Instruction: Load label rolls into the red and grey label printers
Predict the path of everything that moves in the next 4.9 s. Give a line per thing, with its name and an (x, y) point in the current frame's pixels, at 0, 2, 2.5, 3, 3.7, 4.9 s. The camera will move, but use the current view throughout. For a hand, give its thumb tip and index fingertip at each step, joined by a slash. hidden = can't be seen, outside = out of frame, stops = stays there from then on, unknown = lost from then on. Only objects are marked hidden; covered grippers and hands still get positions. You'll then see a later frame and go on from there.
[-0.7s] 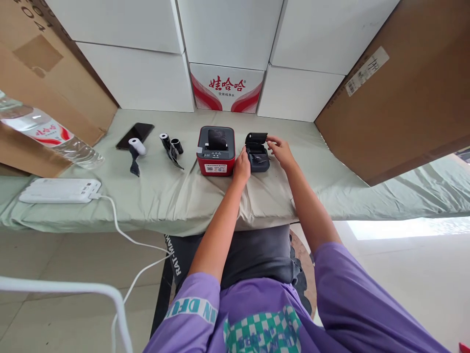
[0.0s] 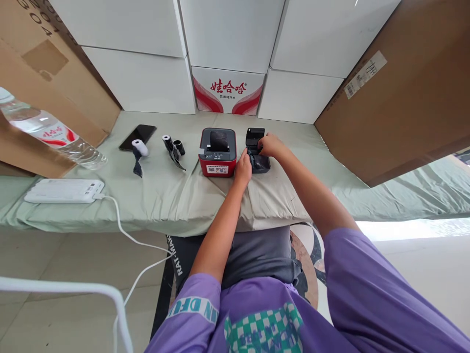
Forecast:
black label roll with wide loose tail: (168, 144) (168, 141) (146, 131) (272, 147) (257, 148) hidden
black label roll with white core: (256, 150) (193, 152) stops
right hand: (260, 154)/(258, 149) (174, 141)/(165, 136) (150, 134)/(138, 120) (260, 143)/(250, 144) (260, 151)/(256, 145) (268, 156)/(256, 150)

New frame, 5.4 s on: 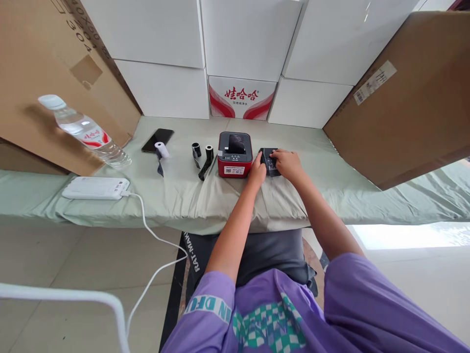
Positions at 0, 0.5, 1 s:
small grey label printer: (270, 162) (268, 160) (281, 159)
left hand: (262, 164)/(263, 149) (262, 168)/(261, 151) (260, 193)/(270, 174)
right hand: (278, 159)/(268, 156) (276, 160)/(266, 156) (275, 196)/(265, 181)

